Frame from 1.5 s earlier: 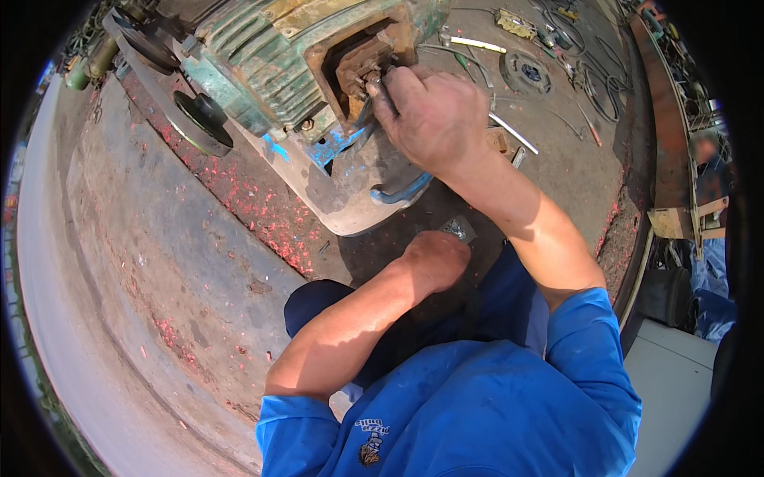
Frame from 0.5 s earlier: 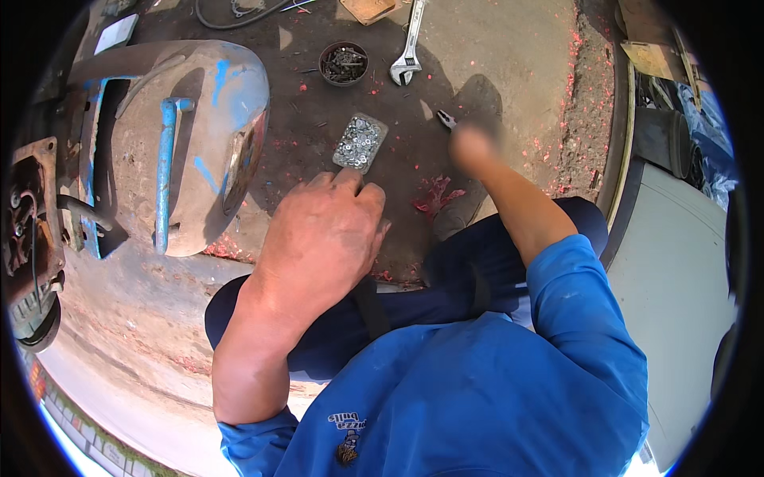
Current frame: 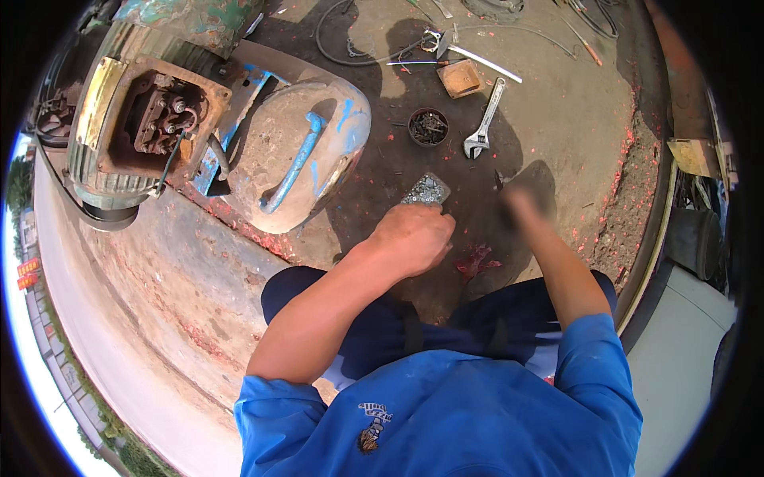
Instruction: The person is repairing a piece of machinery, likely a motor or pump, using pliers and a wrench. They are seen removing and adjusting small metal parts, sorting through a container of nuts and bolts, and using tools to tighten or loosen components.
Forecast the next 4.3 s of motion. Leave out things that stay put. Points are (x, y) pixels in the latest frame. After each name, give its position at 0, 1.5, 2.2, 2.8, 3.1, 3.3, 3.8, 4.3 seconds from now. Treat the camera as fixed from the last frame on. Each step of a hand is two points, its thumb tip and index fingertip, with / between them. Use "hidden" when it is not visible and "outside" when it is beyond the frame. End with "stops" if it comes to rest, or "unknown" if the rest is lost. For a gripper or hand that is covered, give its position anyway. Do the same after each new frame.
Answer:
combination pliers with dark handles: (501, 182) (195, 179) (195, 186) (175, 190) (197, 168) (173, 182) (217, 161) (210, 169)
left hand: (445, 248)/(439, 235) (213, 149)/(307, 95) (202, 120)/(257, 125) (214, 105)/(258, 112) (213, 106)/(266, 99) (213, 104)/(255, 115) (210, 109)/(255, 97) (207, 97)/(265, 89)
right hand: (506, 202)/(506, 198) (302, 235)/(302, 211) (383, 180)/(340, 232) (367, 214)/(389, 198) (361, 262)/(372, 206) (389, 154)/(355, 236) (380, 254)/(380, 209) (398, 273)/(371, 200)

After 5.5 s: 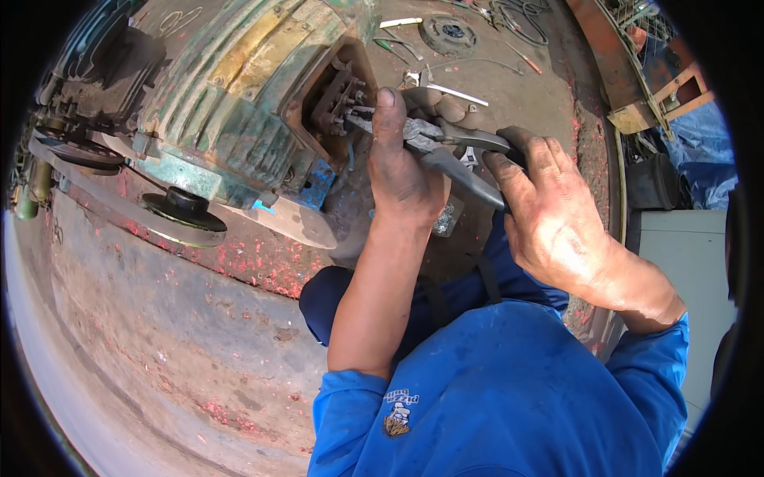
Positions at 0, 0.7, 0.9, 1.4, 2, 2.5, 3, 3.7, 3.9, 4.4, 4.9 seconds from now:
combination pliers with dark handles: (432, 141) (426, 147) (423, 155) (422, 145) (427, 155) (406, 146) (460, 171) (411, 119) (405, 113) (373, 133) (373, 121)
insulated wire with copper end: (350, 153) (350, 153) (350, 153) (350, 153) (350, 153) (350, 153) (331, 140) (371, 127) (377, 133) (354, 152) (350, 144)
left hand: (374, 93)/(431, 100) (355, 117)/(434, 104) (361, 113)/(439, 108) (362, 104)/(431, 98) (367, 114)/(438, 104) (370, 151)/(388, 135) (340, 158)/(340, 137) (364, 137)/(356, 120) (379, 133)/(374, 120) (378, 157)/(358, 136) (376, 143)/(351, 126)
right hand: (528, 209)/(498, 154) (509, 214)/(495, 198) (509, 223)/(482, 220) (510, 196)/(502, 163) (515, 217)/(508, 183) (505, 205)/(492, 175) (488, 205)/(483, 186) (445, 141)/(426, 107) (441, 129)/(426, 99) (404, 142)/(403, 120) (391, 143)/(389, 104)

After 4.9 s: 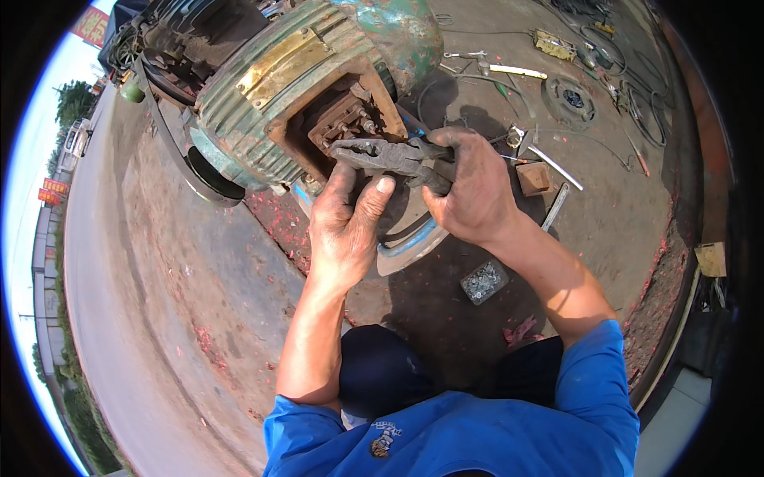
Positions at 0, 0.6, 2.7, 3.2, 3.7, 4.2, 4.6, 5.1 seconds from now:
combination pliers with dark handles: (403, 157) (408, 159) (546, 327) stops
insulated wire with copper end: (362, 172) (361, 179) (411, 175) (408, 166) (406, 167) (404, 169) (404, 172) (368, 160)
left hand: (390, 179)/(382, 155) (392, 178)/(386, 164) (403, 182)/(402, 172) (399, 182)/(400, 172) (393, 179)/(397, 171) (395, 179)/(398, 170) (394, 177)/(394, 169) (388, 178)/(385, 173)
right hand: (428, 186)/(432, 146) (431, 170)/(424, 137) (423, 183)/(426, 177) (420, 176)/(416, 188) (422, 185)/(427, 184) (425, 188)/(422, 172) (421, 175)/(421, 174) (409, 172)/(405, 180)

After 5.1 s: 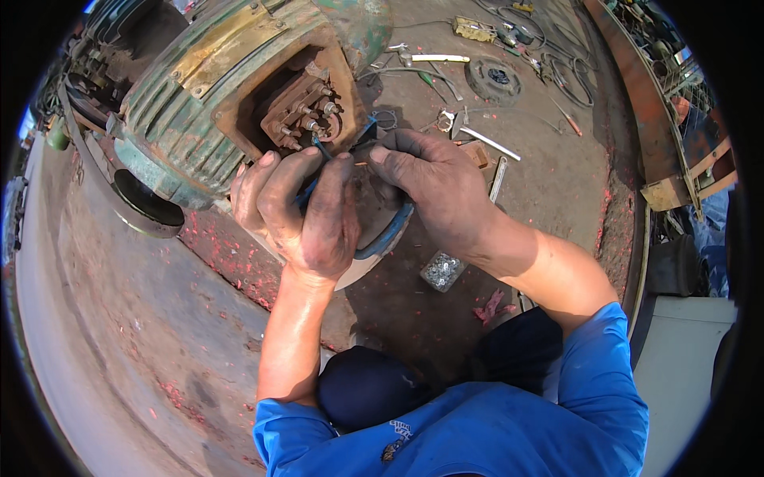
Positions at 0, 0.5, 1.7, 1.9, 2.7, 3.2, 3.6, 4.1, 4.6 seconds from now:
insulated wire with copper end: (325, 153) (321, 145) (321, 143) (320, 143) (322, 149) (328, 136) (336, 141) (349, 148) hidden
left hand: (349, 170)/(346, 163) (342, 163)/(343, 151) (335, 164)/(330, 147) (338, 165)/(333, 148) (337, 159)/(331, 144) (344, 162)/(346, 147) (369, 172)/(354, 162) (344, 163)/(350, 145) (382, 178)/(343, 132)
right hand: (374, 158)/(367, 170) (395, 181)/(376, 157) (380, 175)/(370, 152) (363, 166)/(370, 157) (351, 143)/(356, 175) (369, 150)/(375, 143) (391, 138)/(375, 156) (394, 157)/(400, 132) (374, 146)/(381, 151)

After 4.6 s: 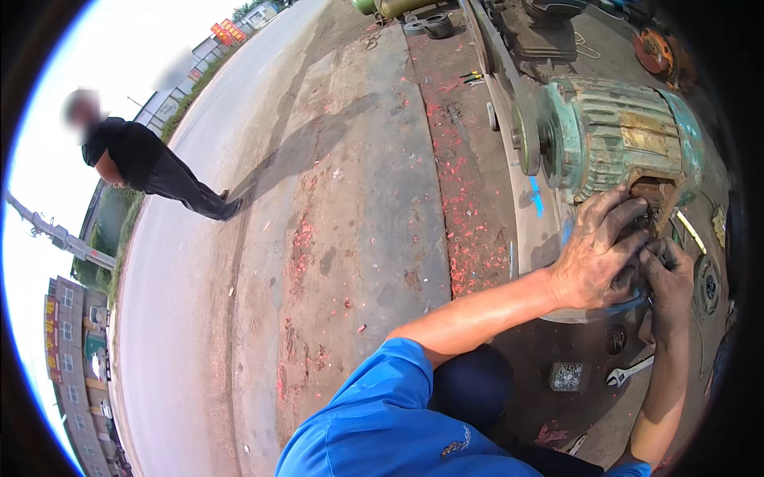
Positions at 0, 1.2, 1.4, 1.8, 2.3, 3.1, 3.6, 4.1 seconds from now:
left hand: (636, 276)/(650, 232) (626, 254)/(644, 242) (623, 253)/(638, 244) (627, 247)/(637, 240) (623, 246)/(632, 242) (622, 247)/(630, 241) (625, 247)/(632, 240) (624, 253)/(636, 243)

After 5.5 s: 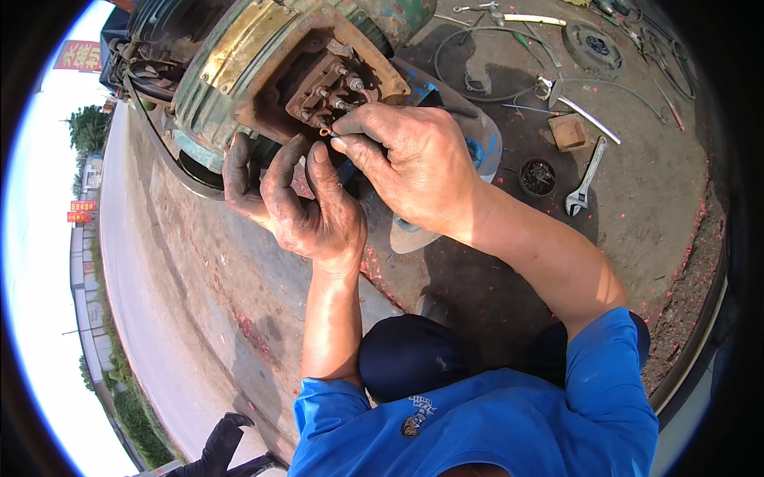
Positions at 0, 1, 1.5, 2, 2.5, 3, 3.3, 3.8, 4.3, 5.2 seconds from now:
insulated wire with copper end: (327, 132) (322, 125) (318, 123) (318, 125) (321, 128) (324, 127) (322, 127) (330, 114) hidden hidden
left hand: (321, 143)/(302, 136) (319, 144)/(315, 123) (317, 143)/(311, 121) (311, 131)/(277, 127) (316, 134)/(284, 128) (313, 134)/(285, 123) (309, 134)/(290, 119) (325, 130)/(314, 110) (265, 130)/(245, 121) (450, 200)/(458, 168)
right hand: (344, 146)/(363, 142) (343, 139)/(352, 128) (340, 133)/(352, 128) (340, 130)/(348, 125) (339, 136)/(348, 124) (338, 134)/(344, 125) (344, 149)/(338, 126) (346, 173)/(342, 126) (358, 187)/(352, 165) (548, 270)/(547, 261)

